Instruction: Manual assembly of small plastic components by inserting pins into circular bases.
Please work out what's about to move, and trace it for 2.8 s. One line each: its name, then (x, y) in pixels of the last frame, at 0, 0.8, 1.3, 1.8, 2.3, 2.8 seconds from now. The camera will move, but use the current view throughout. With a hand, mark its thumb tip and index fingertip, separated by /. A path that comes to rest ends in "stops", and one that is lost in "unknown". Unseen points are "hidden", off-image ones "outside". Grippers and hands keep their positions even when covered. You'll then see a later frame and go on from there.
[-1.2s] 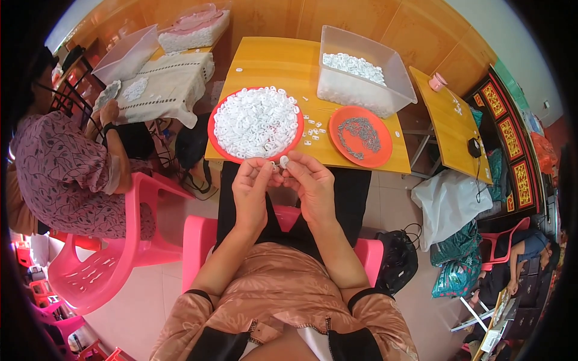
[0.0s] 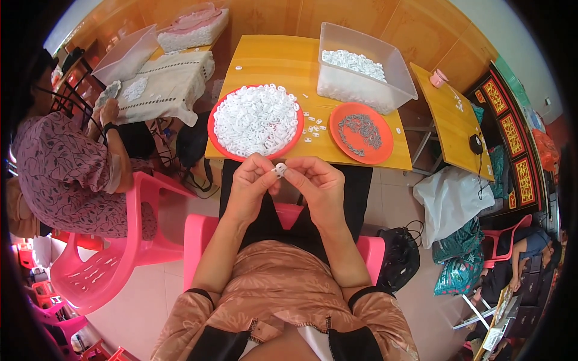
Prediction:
white round plastic base: (280, 169) (271, 172) (277, 174) (274, 170) (278, 181) (277, 181)
left hand: (275, 172)/(274, 170) (273, 178)/(283, 164) (278, 178)/(288, 164) (267, 171)/(284, 160) (271, 181)/(291, 169) (270, 179)/(287, 172)
right hand: (291, 173)/(290, 161) (290, 170)/(289, 170) (291, 172)/(281, 179) (275, 181)/(280, 169) (278, 189)/(289, 183) (276, 188)/(285, 183)

